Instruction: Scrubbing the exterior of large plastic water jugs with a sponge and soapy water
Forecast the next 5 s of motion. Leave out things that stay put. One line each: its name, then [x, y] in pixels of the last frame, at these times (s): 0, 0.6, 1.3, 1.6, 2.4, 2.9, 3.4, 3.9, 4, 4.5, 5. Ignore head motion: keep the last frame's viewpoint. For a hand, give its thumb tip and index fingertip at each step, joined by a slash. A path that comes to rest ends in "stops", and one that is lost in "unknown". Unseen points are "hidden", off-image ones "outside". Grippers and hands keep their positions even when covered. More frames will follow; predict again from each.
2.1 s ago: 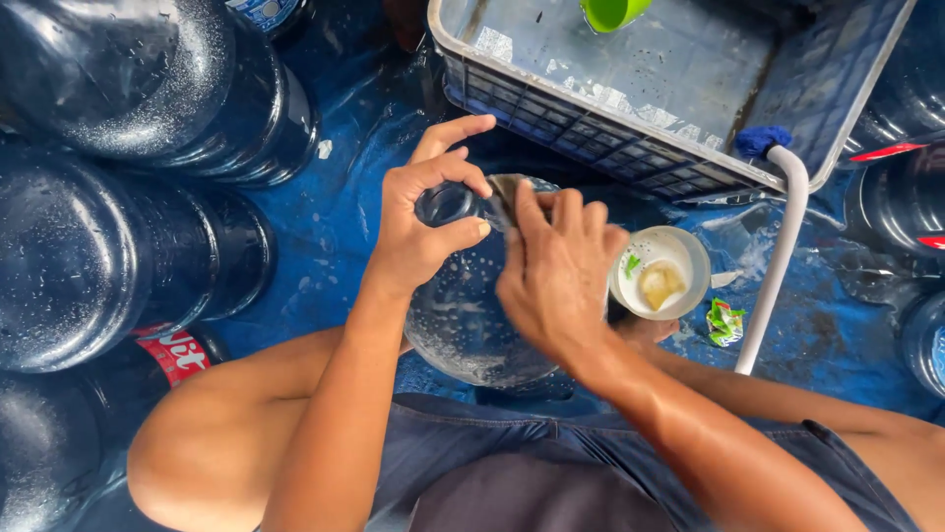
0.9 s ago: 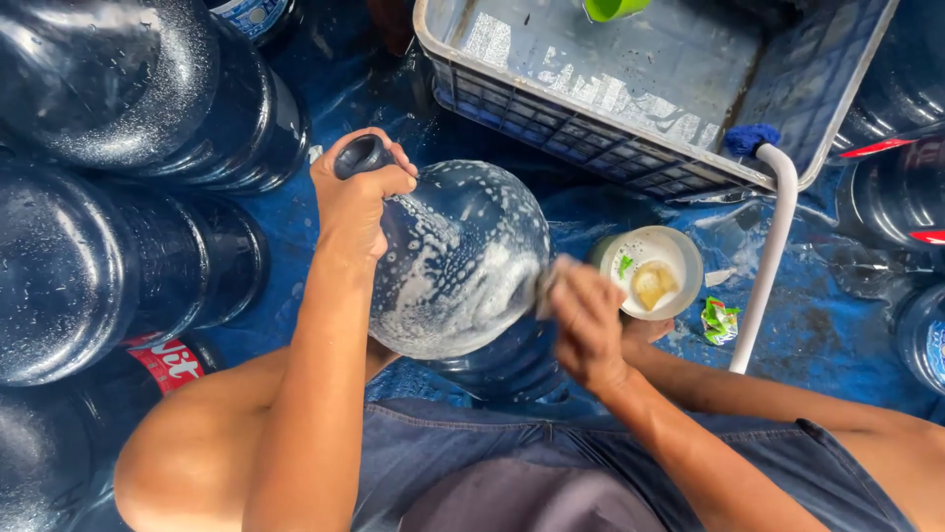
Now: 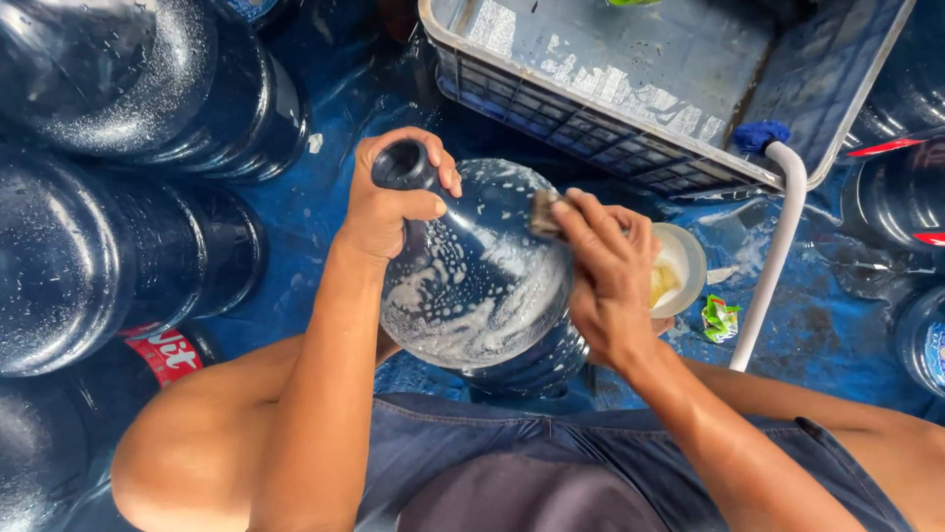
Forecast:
large clear blue water jug: [480, 272] [465, 269] [459, 259] [463, 265] [477, 272] [477, 274] [484, 271] [466, 269] stops
brown scrubbing sponge: [549, 214] [517, 331] [486, 319] [525, 258] [467, 325] [494, 226] [533, 162] [509, 273] [521, 318] [574, 246] [514, 197]
left hand: [449, 213]/[434, 171] [418, 209]/[402, 166] [404, 198]/[388, 154] [414, 204]/[398, 160] [461, 216]/[447, 182] [471, 223]/[460, 179] [459, 193]/[427, 140] [431, 169]/[400, 139] [435, 174]/[403, 142] [439, 201]/[420, 154] [443, 194]/[433, 148]
right hand: [587, 257]/[550, 205] [546, 364]/[515, 334] [525, 337]/[498, 316] [552, 295]/[525, 255] [535, 337]/[447, 329] [511, 259]/[491, 213] [551, 191]/[540, 148] [546, 303]/[509, 266] [532, 354]/[519, 322] [577, 275]/[585, 235] [556, 228]/[512, 178]

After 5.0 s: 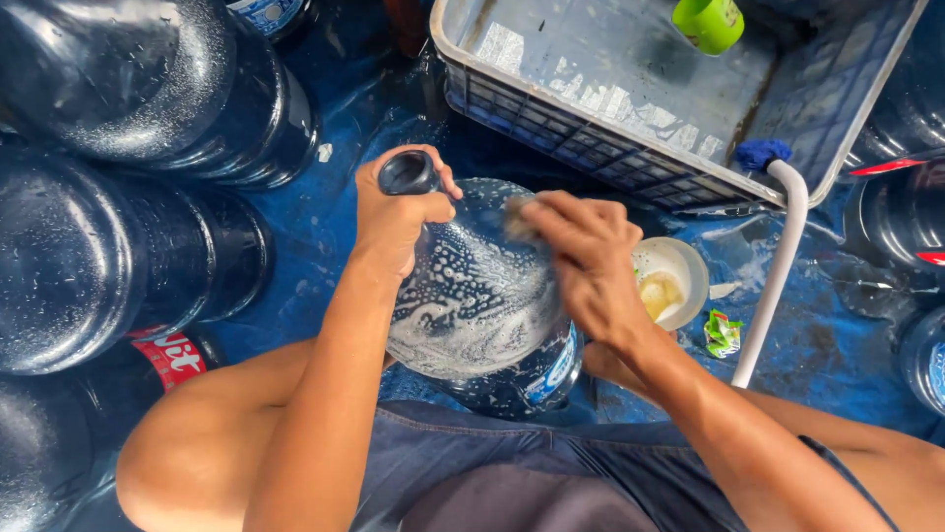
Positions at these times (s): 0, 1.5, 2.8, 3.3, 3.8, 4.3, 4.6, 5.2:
large clear blue water jug: [478, 287] [475, 284] [479, 275] [474, 242] [464, 234] [458, 236] [462, 232] [458, 228]
brown scrubbing sponge: [521, 220] [549, 202] [651, 249] [658, 288] [558, 209] [588, 232] [562, 210] [577, 292]
left hand: [451, 216]/[442, 171] [429, 183]/[407, 162] [382, 159]/[343, 146] [365, 191]/[325, 171] [348, 184]/[308, 178] [354, 181]/[314, 174] [359, 170]/[318, 162] [348, 169]/[311, 171]
right hand: [563, 250]/[519, 202] [563, 231]/[554, 186] [677, 278]/[661, 238] [653, 295]/[662, 281] [555, 240]/[559, 205] [586, 256]/[593, 225] [560, 236]/[568, 201] [554, 306]/[576, 280]

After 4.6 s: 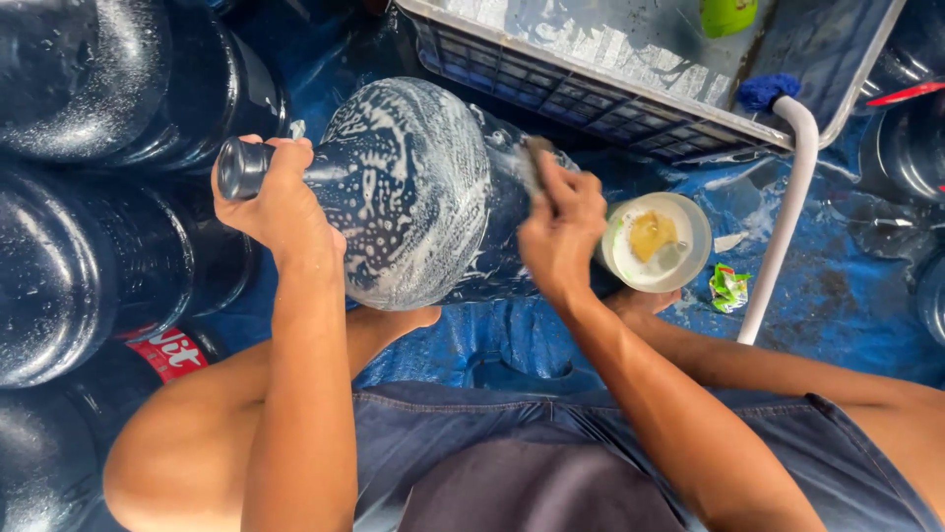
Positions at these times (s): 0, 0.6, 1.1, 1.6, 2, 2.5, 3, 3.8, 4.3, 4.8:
large clear blue water jug: [431, 201] [428, 197] [426, 189] [430, 189] [440, 201] [456, 211] [449, 216] [429, 230] [455, 228] [444, 203]
brown scrubbing sponge: [537, 167] [562, 252] [525, 252] [516, 247] [546, 200] [534, 206] [533, 218] [645, 235] [526, 148] [528, 170]
left hand: [310, 145]/[263, 139] [300, 146]/[259, 151] [293, 141]/[252, 147] [301, 140]/[258, 145] [323, 151]/[276, 152] [354, 158]/[307, 143] [352, 166]/[302, 146] [323, 152]/[260, 148] [384, 192]/[334, 169] [330, 160]/[285, 147]
right hand: [538, 195]/[542, 156] [539, 269]/[559, 240] [518, 281]/[518, 251] [511, 281]/[511, 242] [540, 233]/[551, 188] [522, 245]/[540, 192] [525, 253]/[540, 201] [642, 258]/[657, 223] [544, 164]/[537, 142] [528, 213]/[532, 163]

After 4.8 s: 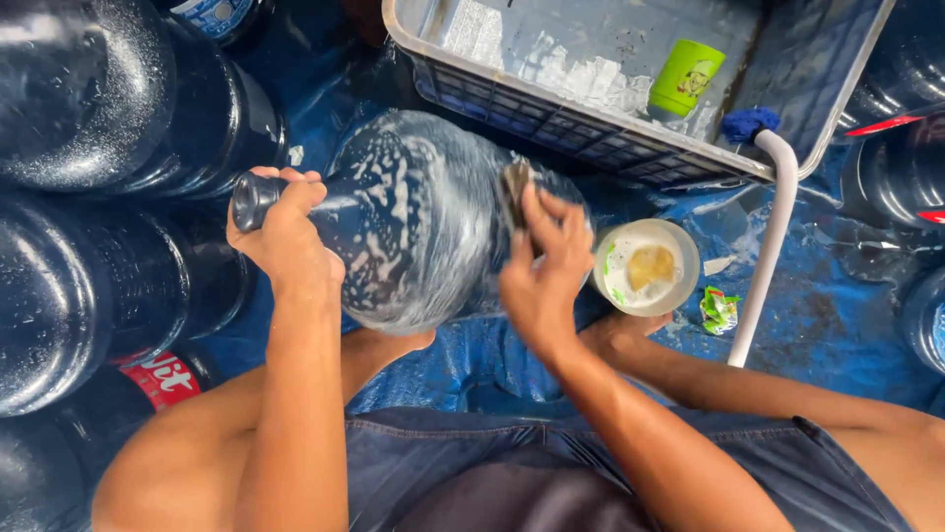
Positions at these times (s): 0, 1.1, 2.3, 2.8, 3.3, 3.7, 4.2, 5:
large clear blue water jug: [436, 225] [440, 262] [439, 275] [441, 278] [461, 256] [459, 235] [454, 258] [446, 274]
brown scrubbing sponge: [517, 194] [542, 222] [497, 212] [513, 227] [641, 260] [553, 251] [504, 165] [524, 293]
left hand: [323, 185]/[279, 173] [364, 229]/[327, 195] [352, 200]/[309, 180] [351, 209]/[310, 185] [382, 227]/[338, 193] [358, 174]/[306, 171] [373, 210]/[328, 194] [354, 197]/[308, 180]
right hand: [518, 235]/[520, 188] [553, 249]/[551, 212] [512, 243]/[504, 205] [522, 257]/[515, 220] [635, 280]/[631, 252] [552, 284]/[574, 231] [518, 189]/[514, 159] [527, 326]/[526, 287]

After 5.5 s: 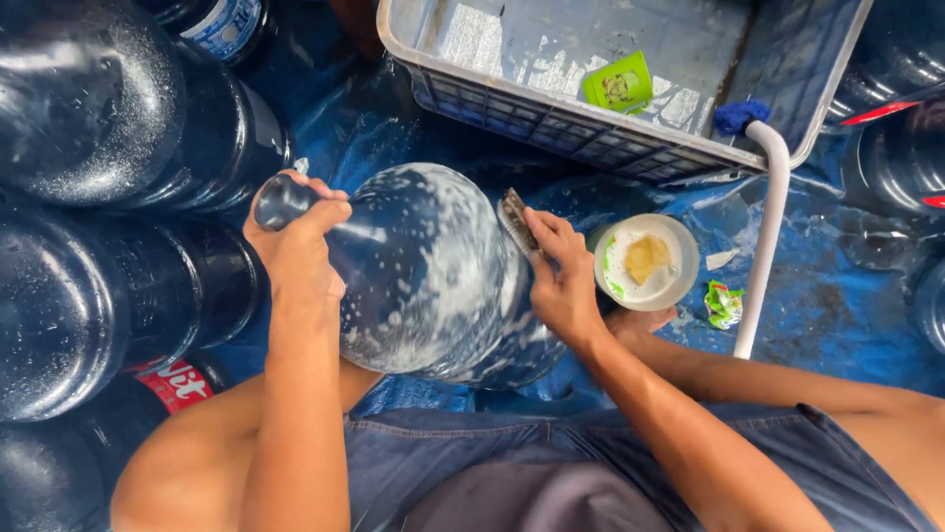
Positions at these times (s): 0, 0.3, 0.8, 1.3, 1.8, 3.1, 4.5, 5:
large clear blue water jug: [437, 273] [441, 257] [443, 252] [445, 253] [438, 256] [439, 232] [432, 246] [432, 267]
brown scrubbing sponge: [518, 222] [540, 221] [502, 250] [515, 291] [507, 282] [533, 235] [462, 282] [501, 199]
left hand: [351, 211]/[306, 185] [355, 229]/[306, 198] [357, 224]/[310, 191] [346, 189]/[308, 175] [340, 194]/[296, 180] [329, 207]/[283, 182] [350, 214]/[307, 188] [359, 244]/[325, 211]
right hand: [532, 252]/[521, 212] [559, 251]/[544, 210] [524, 280]/[505, 244] [493, 330]/[525, 278] [494, 314]/[513, 268] [544, 265]/[537, 231] [502, 315]/[453, 289] [537, 233]/[505, 193]

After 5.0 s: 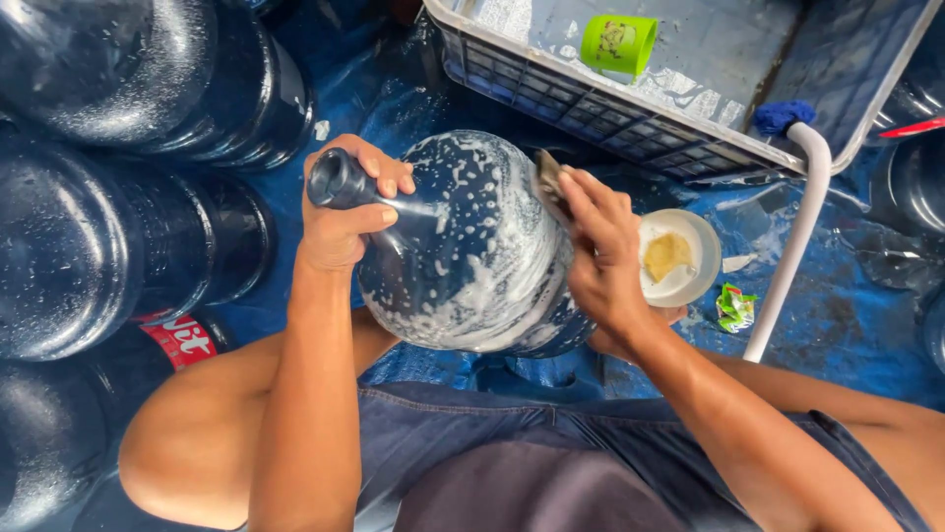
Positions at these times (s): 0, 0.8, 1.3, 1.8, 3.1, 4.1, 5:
large clear blue water jug: [472, 247] [485, 242] [482, 198] [472, 197] [475, 230] [458, 208] [452, 227]
brown scrubbing sponge: [552, 185] [640, 220] [666, 228] [620, 220] [551, 174] [623, 248] [570, 211]
left hand: [403, 216]/[373, 179] [402, 221]/[371, 182] [394, 168]/[333, 91] [358, 138]/[311, 118] [401, 175]/[361, 152] [311, 145]/[271, 135] [336, 167]/[293, 142]
right hand: [583, 223]/[558, 178] [661, 253]/[648, 212] [656, 267]/[680, 219] [627, 248]/[634, 187] [567, 202]/[549, 139] [628, 275]/[638, 227] [577, 241]/[581, 200]

